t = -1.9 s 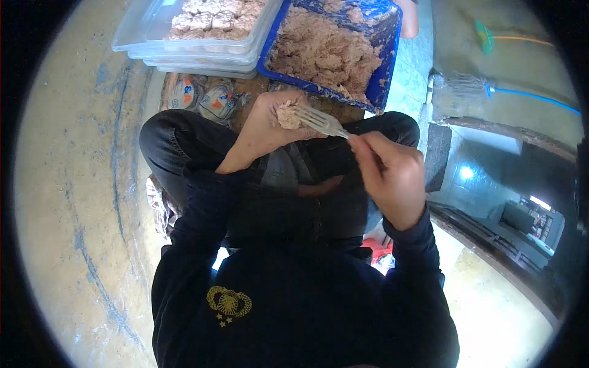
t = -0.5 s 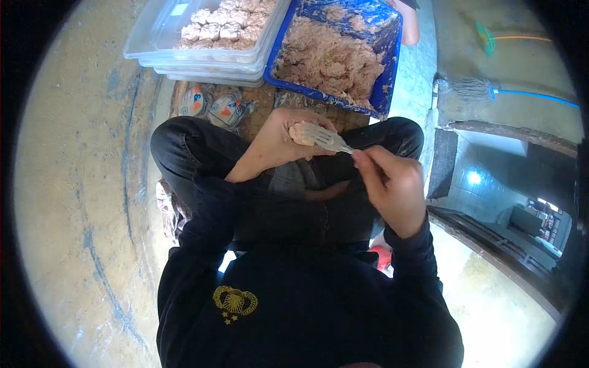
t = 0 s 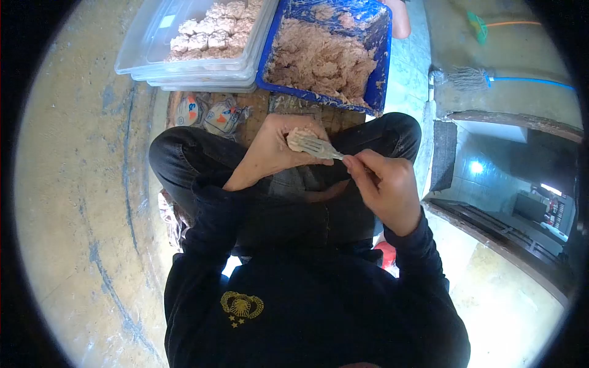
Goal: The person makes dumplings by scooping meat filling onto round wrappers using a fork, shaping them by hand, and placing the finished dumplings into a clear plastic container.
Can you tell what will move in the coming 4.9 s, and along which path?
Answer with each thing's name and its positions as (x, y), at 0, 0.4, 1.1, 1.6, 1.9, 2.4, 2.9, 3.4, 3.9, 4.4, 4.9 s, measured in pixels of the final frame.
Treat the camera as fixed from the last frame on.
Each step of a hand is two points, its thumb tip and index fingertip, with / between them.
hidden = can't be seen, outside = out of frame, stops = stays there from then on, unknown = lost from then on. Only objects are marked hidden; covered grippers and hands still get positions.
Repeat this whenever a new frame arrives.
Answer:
metal fork: (329, 152) (316, 144) (363, 120) (346, 139) (352, 134) (362, 102) (329, 79) (340, 66) (335, 94) (324, 103) (353, 51)
meat dumpling in round wrapper: (300, 140) (287, 133) (215, 54) (192, 12) stops
meat dumpling in round wrapper: hidden hidden (314, 136) (314, 136) (314, 136) (314, 136) (317, 133) (303, 104) (327, 85) (300, 92) (287, 43)
left hand: (328, 160)/(322, 142) (317, 147)/(308, 135) (236, 74)/(238, 34) (178, 20)/(200, 7) (183, 24)/(209, 5) (310, 138)/(321, 125) (309, 137)/(315, 121) (294, 95)/(310, 97) (302, 77)/(318, 72) (280, 87)/(295, 81) (286, 43)/(286, 36)
right hand: (352, 160)/(363, 167) (342, 152)/(352, 161) (380, 139)/(379, 147) (364, 151)/(366, 157) (369, 154)/(369, 152) (377, 104)/(385, 108) (337, 81)/(342, 79) (350, 72)/(345, 78) (343, 123)/(342, 101) (344, 129)/(341, 117) (365, 62)/(365, 61)

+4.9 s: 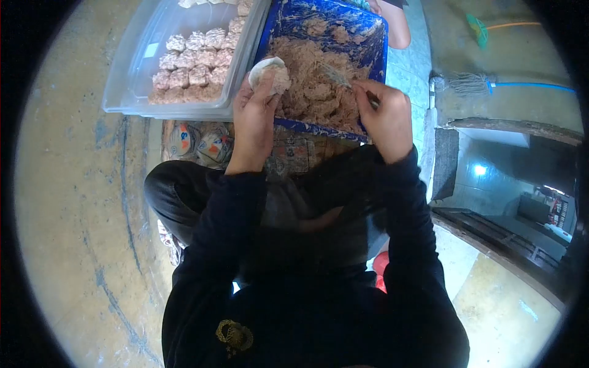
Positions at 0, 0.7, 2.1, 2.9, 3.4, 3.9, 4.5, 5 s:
metal fork: (341, 79) (326, 104) (366, 145) (351, 115) (330, 140) (313, 145) (320, 157) (336, 190)
meat dumpling in round wrapper: (270, 76) (284, 110) (282, 113) (297, 120) (306, 126) (290, 133) (277, 141) (280, 164)
left hand: (268, 76)/(269, 65) (263, 102)/(280, 95) (276, 112)/(283, 95) (292, 116)/(296, 104) (276, 116)/(298, 107) (242, 119)/(278, 110) (236, 118)/(288, 118) (303, 167)/(296, 108)
right hand: (354, 91)/(355, 90) (350, 122)/(343, 111) (370, 158)/(368, 155) (354, 142)/(353, 135) (349, 160)/(348, 156) (332, 162)/(332, 157) (344, 173)/(345, 166) (362, 210)/(361, 206)

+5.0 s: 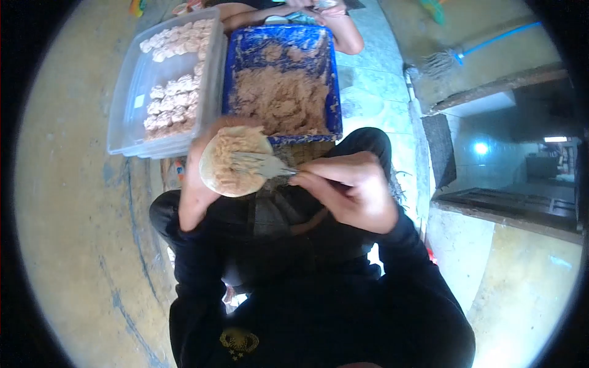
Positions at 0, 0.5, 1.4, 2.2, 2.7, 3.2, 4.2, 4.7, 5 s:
metal fork: (274, 167) (303, 161) (263, 180) (265, 160) (254, 172) (271, 168) (258, 170) (253, 177) (266, 172)
meat dumpling in round wrapper: (236, 161) (224, 165) (220, 182) (213, 160) (227, 166) (234, 165) (246, 168) (250, 174) (245, 175)
left hand: (256, 161)/(242, 118) (263, 174)/(247, 146) (253, 199)/(252, 136) (247, 178)/(250, 149) (254, 185)/(259, 147) (263, 181)/(250, 167) (262, 174)/(250, 164) (273, 190)/(265, 178) (271, 194)/(260, 182)
right hand: (301, 179)/(302, 176) (315, 172)/(312, 175) (285, 182)/(284, 178) (281, 178)/(279, 178) (277, 181)/(276, 179) (289, 173)/(289, 165) (274, 172)/(285, 172) (270, 175)/(288, 176) (285, 170)/(289, 166)

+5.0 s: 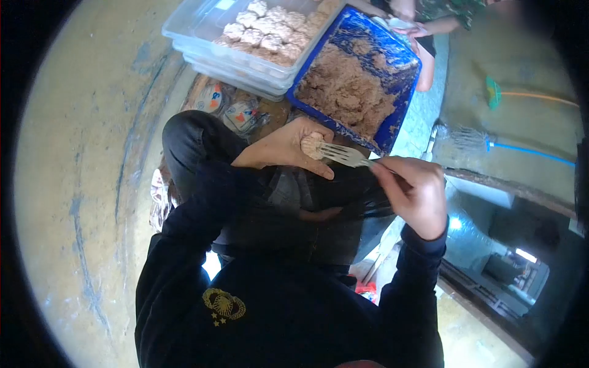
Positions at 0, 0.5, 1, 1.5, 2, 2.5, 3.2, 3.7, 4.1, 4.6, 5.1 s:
metal fork: (352, 158) (347, 156) (360, 158) (350, 151) (352, 141) (338, 157) (356, 87) (344, 143) (347, 143) (339, 152) (341, 151)
meat dumpling in round wrapper: (314, 145) (321, 148) (327, 139) (315, 139) (312, 133) (305, 137) (304, 108) (305, 130) (305, 132) (314, 143) (312, 147)
left hand: (330, 177)/(325, 160) (340, 178)/(356, 153) (344, 164)/(351, 137) (337, 163)/(330, 147) (338, 159)/(339, 132) (326, 159)/(325, 139) (323, 119)/(320, 112) (327, 150)/(321, 133) (327, 152)/(317, 138) (328, 162)/(321, 152) (334, 172)/(333, 158)
right hand: (373, 168)/(378, 166) (360, 170)/(365, 169) (373, 175)/(377, 179) (359, 168)/(365, 173) (361, 159)/(366, 169) (349, 169)/(357, 174) (366, 90)/(372, 93) (363, 153)/(365, 154) (362, 156)/(373, 164) (357, 164)/(372, 175) (363, 163)/(372, 172)

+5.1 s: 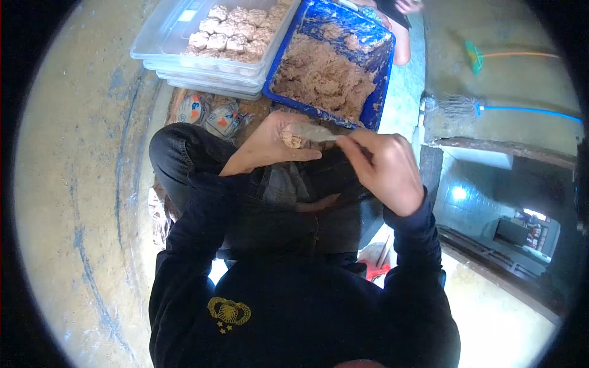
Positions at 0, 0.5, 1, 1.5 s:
metal fork: (321, 134) (317, 148) (319, 150) (317, 145)
left hand: (319, 158)/(317, 144) (313, 171)/(305, 155) (319, 167)/(321, 147) (314, 148)/(305, 136)
right hand: (345, 142)/(357, 151) (344, 152)/(361, 158) (340, 161)/(352, 167) (333, 157)/(339, 168)

